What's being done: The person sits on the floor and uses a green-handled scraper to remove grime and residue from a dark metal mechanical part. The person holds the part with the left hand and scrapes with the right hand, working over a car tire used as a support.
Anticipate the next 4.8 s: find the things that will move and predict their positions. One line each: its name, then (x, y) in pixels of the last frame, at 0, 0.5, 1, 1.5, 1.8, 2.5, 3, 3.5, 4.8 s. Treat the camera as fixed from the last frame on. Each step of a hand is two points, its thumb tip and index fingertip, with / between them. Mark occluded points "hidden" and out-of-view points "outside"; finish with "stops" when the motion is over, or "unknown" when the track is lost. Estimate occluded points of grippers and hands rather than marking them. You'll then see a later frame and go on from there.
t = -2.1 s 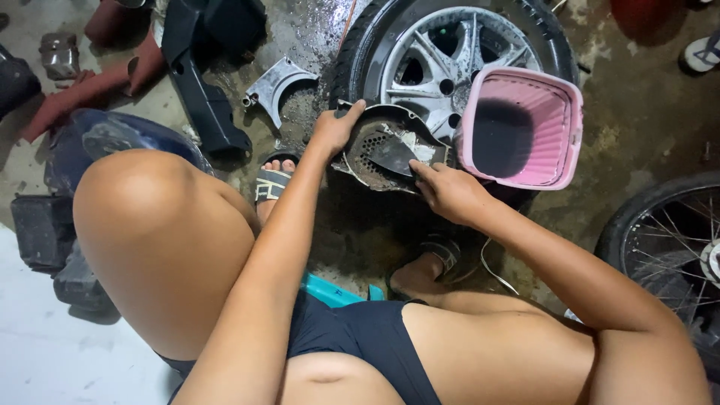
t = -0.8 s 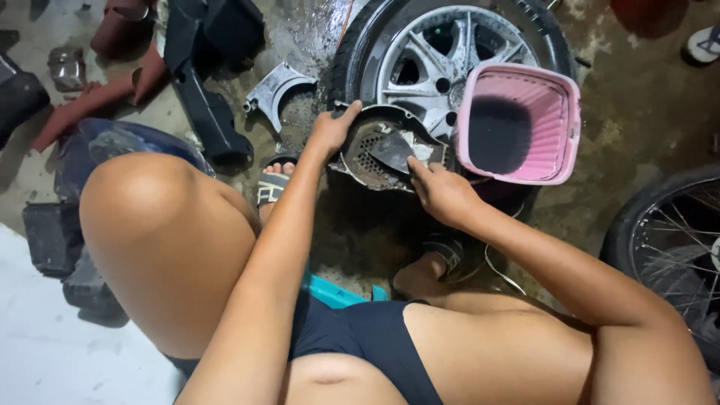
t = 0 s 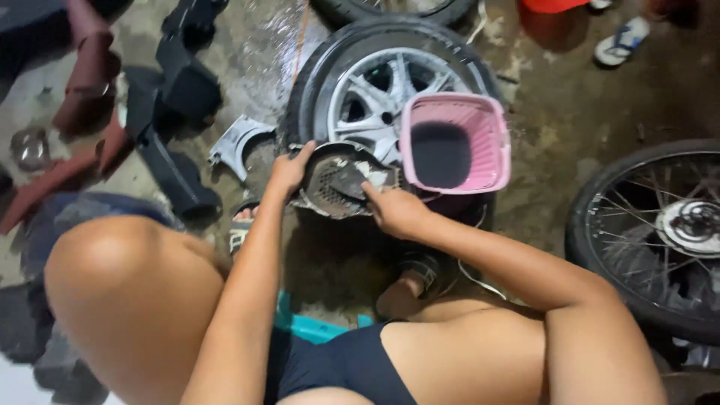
green-handled metal scraper: (359, 185) (358, 184) (361, 192) (352, 196) (354, 191) (345, 189) (347, 197) (353, 192) (357, 194)
left hand: (314, 142)/(307, 160) (312, 146)/(306, 163) (310, 152)/(300, 162) (304, 157)/(305, 166) stops
right hand: (371, 205)/(365, 184) (372, 207)/(364, 183) (377, 216)/(365, 191) (357, 223)/(357, 195) (352, 218)/(356, 196) (342, 214)/(348, 196) (345, 217)/(351, 201) (348, 214)/(357, 199) (351, 216)/(360, 200)

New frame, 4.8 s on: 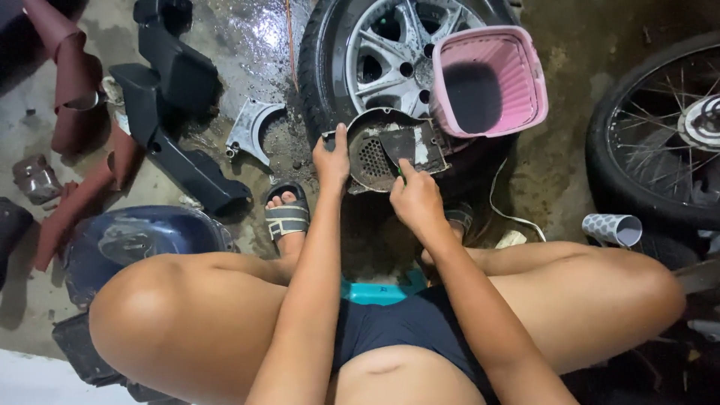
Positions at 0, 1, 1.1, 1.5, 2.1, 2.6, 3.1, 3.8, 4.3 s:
green-handled metal scraper: (401, 155) (415, 146) (416, 151) (419, 147) (408, 132) (413, 146) (427, 165) (430, 168) (434, 175)
dark perforated metal engine cover: (389, 150) (386, 149) (388, 149) (386, 148) (381, 143) (383, 144) (387, 150) (394, 155) (402, 161)
left hand: (337, 127)/(337, 140) (338, 126)/(337, 137) (340, 126)/(335, 136) (345, 119)/(340, 110) (346, 110)/(335, 99) (346, 110)/(334, 100) (351, 113)/(344, 105) (385, 118)/(386, 109) (391, 161)/(402, 106)
right hand: (400, 179)/(403, 160) (418, 167)/(417, 151) (417, 174)/(418, 157) (436, 163)/(427, 148) (420, 146)/(415, 139) (425, 161)/(420, 151) (440, 181)/(435, 169) (442, 189)/(436, 168) (452, 186)/(443, 170)

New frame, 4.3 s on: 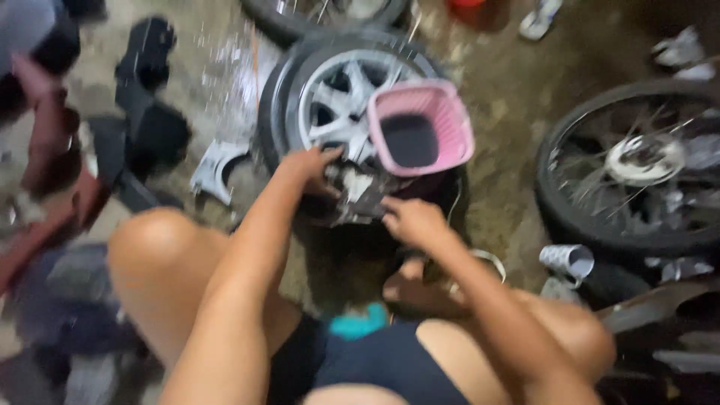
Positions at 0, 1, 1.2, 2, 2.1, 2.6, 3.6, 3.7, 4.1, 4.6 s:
green-handled metal scraper: (375, 204) (389, 196) (382, 197) (370, 195) (370, 193) (367, 193) (365, 188) (365, 197) (366, 191) (366, 199)
dark perforated metal engine cover: (347, 191) (345, 183) (341, 181) (333, 182) stops
left hand: (336, 191)/(345, 143) (332, 228)/(336, 145) (335, 226)/(336, 141) stops
right hand: (390, 214)/(385, 200) (404, 211)/(400, 197) (391, 215)/(389, 200) (367, 214)/(378, 199) (367, 211)/(378, 196) (365, 210)/(375, 193) (362, 210)/(373, 191) (362, 216)/(372, 198) (364, 212)/(371, 193) (368, 218)/(372, 200)

